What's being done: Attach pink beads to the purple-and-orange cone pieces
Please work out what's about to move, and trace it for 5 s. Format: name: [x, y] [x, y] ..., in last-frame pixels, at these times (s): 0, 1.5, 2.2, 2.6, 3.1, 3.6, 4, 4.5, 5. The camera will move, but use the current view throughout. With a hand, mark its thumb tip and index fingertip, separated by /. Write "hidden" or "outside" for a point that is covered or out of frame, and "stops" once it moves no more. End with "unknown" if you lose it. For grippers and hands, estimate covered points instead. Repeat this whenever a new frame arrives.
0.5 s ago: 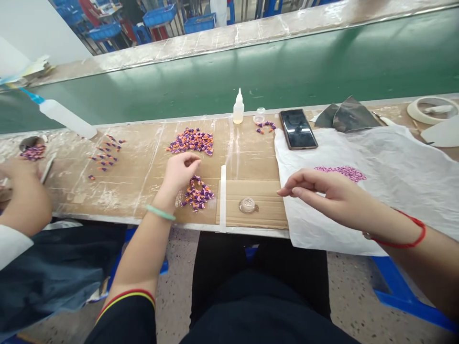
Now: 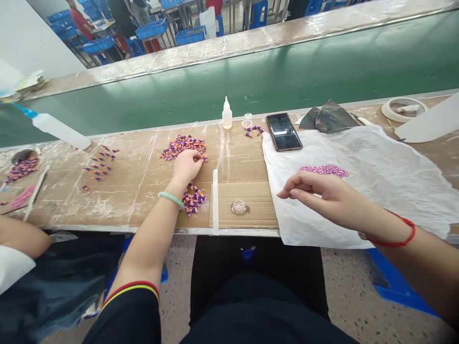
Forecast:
purple-and-orange cone piece: hidden [203, 166] [228, 194] [278, 224] [294, 242] [292, 228] [286, 229] [278, 232] [272, 229]
small pink bead: hidden hidden hidden hidden [295, 206] [290, 211] [285, 215] [280, 220] [274, 221]
left hand: [200, 161]/[202, 163] [206, 170]/[203, 168] [229, 200]/[227, 198] [280, 220]/[268, 222] [302, 231]/[297, 209] [298, 223]/[294, 215] [282, 216]/[286, 222] [292, 224]/[279, 230] [284, 227]/[272, 233]
right hand: [287, 191]/[285, 196] [309, 194]/[307, 199] [293, 191]/[295, 198] [296, 199]/[300, 207] [296, 207]/[303, 214] [294, 208]/[296, 214] [285, 214]/[286, 216] [287, 220]/[290, 230] [280, 222]/[284, 232]

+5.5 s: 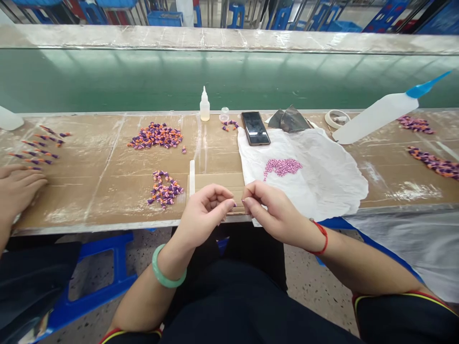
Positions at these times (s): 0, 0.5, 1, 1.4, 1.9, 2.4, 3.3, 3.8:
purple-and-orange cone piece: [235, 204] [194, 208] [195, 206] [202, 205] [215, 211] [218, 213] [220, 210] [221, 214]
left hand: [241, 202]/[232, 203] [203, 209]/[195, 210] [200, 211]/[197, 210] [207, 210]/[201, 208] [219, 215]/[213, 211] [222, 216]/[217, 213] [227, 213]/[219, 212] [213, 216]/[222, 216]
right hand: [246, 200]/[250, 209] [219, 192]/[223, 195] [224, 190]/[226, 195] [210, 199]/[218, 203] [221, 212]/[228, 214] [228, 211]/[234, 217] [228, 209]/[231, 217] [246, 197]/[229, 194]

